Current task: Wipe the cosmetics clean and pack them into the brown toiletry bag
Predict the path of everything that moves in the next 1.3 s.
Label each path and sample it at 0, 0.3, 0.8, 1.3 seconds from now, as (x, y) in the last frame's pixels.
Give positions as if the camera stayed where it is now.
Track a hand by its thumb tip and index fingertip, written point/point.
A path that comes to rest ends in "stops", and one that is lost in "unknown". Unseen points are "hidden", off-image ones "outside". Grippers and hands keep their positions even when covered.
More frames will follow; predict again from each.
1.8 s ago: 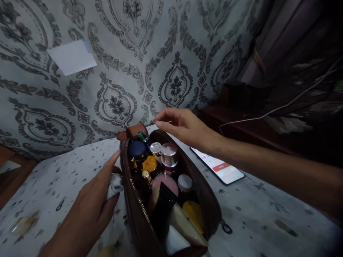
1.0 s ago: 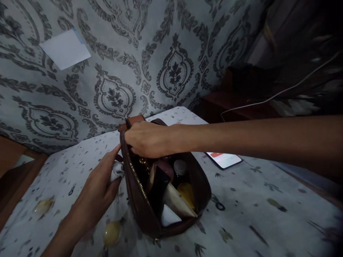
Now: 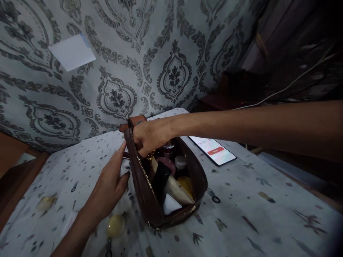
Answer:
white wiping cloth: (125, 167) (124, 167) (121, 168) (71, 201)
left hand: (124, 171)/(127, 141) (124, 172)/(125, 142) (122, 173)/(124, 142) (79, 202)/(83, 182)
right hand: (142, 154)/(150, 157) (142, 152)/(148, 153) (139, 146)/(145, 151) (156, 149)/(176, 162)

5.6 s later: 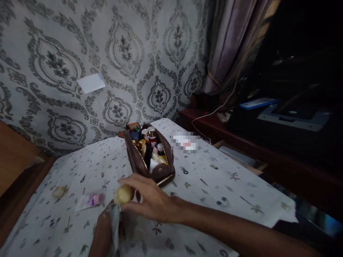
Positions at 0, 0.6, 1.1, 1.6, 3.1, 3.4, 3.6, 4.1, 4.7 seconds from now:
white wiping cloth: (115, 221) (119, 224) (123, 226) (124, 228) (125, 226) (124, 227) (120, 225) (58, 207) (94, 207)
small round yellow jar: (124, 195) (157, 145) (157, 141) (158, 150) hidden (158, 154) stops
pink and white cosmetic tube: (90, 201) (90, 201) (90, 201) (90, 201) (90, 201) (90, 201) (90, 201) (90, 201) (100, 198)
left hand: (115, 204)/(118, 205) (117, 207)/(127, 209) (118, 214)/(127, 208) (122, 214)/(131, 212) (124, 212)/(133, 212) (123, 208)/(133, 212) (122, 208)/(129, 211) (62, 193)/(72, 191) (93, 207)/(101, 193)
right hand: (121, 208)/(118, 185) (155, 149)/(156, 142) (156, 146)/(156, 140) (160, 154)/(158, 149) unknown

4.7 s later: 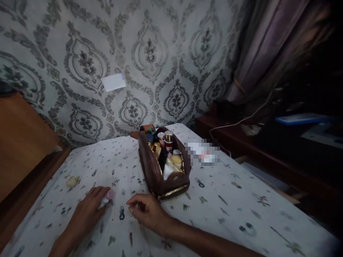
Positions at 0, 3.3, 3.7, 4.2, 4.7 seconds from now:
white wiping cloth: (103, 203) (112, 202) (106, 208) (108, 200) (111, 193)
pink and white cosmetic tube: (109, 195) (125, 209) (123, 209) (115, 212) (119, 213)
left hand: (102, 203)/(110, 190) (114, 180)/(116, 190) (113, 186)/(119, 183) (109, 192)/(111, 188) (112, 193)/(117, 179)
right hand: (128, 211)/(125, 208) (133, 221)/(125, 209) (130, 230)/(129, 210) (127, 222)/(123, 211) (117, 242)/(121, 212)

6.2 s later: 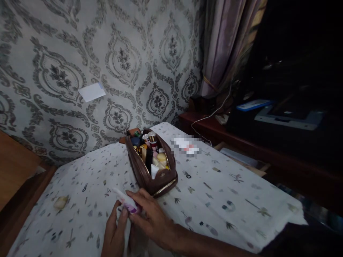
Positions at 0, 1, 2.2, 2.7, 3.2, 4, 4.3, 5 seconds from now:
white wiping cloth: (125, 225) (133, 153) (130, 153) hidden hidden hidden hidden hidden
pink and white cosmetic tube: (127, 201) (151, 125) (138, 138) (138, 139) (139, 139) (141, 140) (142, 140) (138, 138)
left hand: (121, 208)/(123, 198) (128, 156)/(135, 143) (130, 155)/(137, 145) unknown
right hand: (129, 217)/(124, 193) (158, 126)/(160, 122) (140, 139)/(136, 141) (140, 140)/(139, 142) (141, 139)/(141, 141) (144, 141)/(143, 139) (145, 140)/(146, 140) (141, 137)/(140, 142)

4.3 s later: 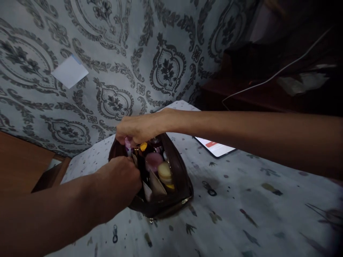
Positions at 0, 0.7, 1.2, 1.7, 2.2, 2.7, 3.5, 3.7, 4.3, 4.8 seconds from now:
white wiping cloth: hidden hidden (133, 159) (103, 145) (126, 159) (129, 159) (134, 159) stops
pink and white cosmetic tube: (129, 145) (127, 139) (126, 144) (126, 148) (125, 136) (126, 132) (130, 137) (129, 136) (128, 136) (131, 138)
left hand: (126, 199)/(132, 197) (125, 153)/(129, 153) (125, 156)/(132, 155) (107, 144)/(116, 142) (117, 158)/(128, 158) unknown
right hand: (136, 143)/(133, 147) (130, 138)/(129, 146) (132, 141)/(129, 145) (132, 146)/(127, 149) (131, 142)/(130, 146) (133, 137)/(129, 141) (136, 139)/(129, 144) (135, 139)/(128, 143) (133, 140)/(129, 143) (135, 141)/(132, 143)

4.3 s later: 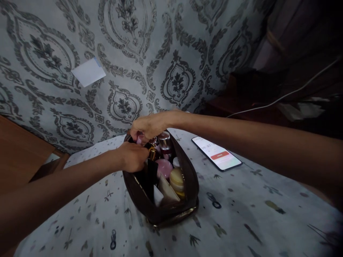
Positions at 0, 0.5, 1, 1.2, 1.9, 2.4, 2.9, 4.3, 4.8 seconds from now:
white wiping cloth: (143, 162) (143, 161) (129, 144) (124, 146) (129, 151) (132, 141) (126, 145) (133, 131) (131, 133)
pink and white cosmetic tube: (140, 139) (142, 142) (142, 144) (145, 139) (148, 135) (149, 143) (142, 144) (142, 149) (142, 149)
left hand: (141, 164)/(140, 164) (136, 164)/(148, 159) (129, 145)/(142, 147) (124, 147)/(137, 146) (125, 152)/(141, 151) (130, 144)/(138, 145) (125, 146)/(136, 143) (134, 135)/(140, 132) (134, 135)/(139, 131)
right hand: (145, 143)/(140, 146) (146, 145)/(143, 147) (149, 142)/(141, 144) (148, 138)/(141, 141) (149, 138)/(150, 139) (149, 144)/(147, 144) (145, 143)/(143, 145) (146, 141)/(145, 140) (149, 148)/(146, 146)

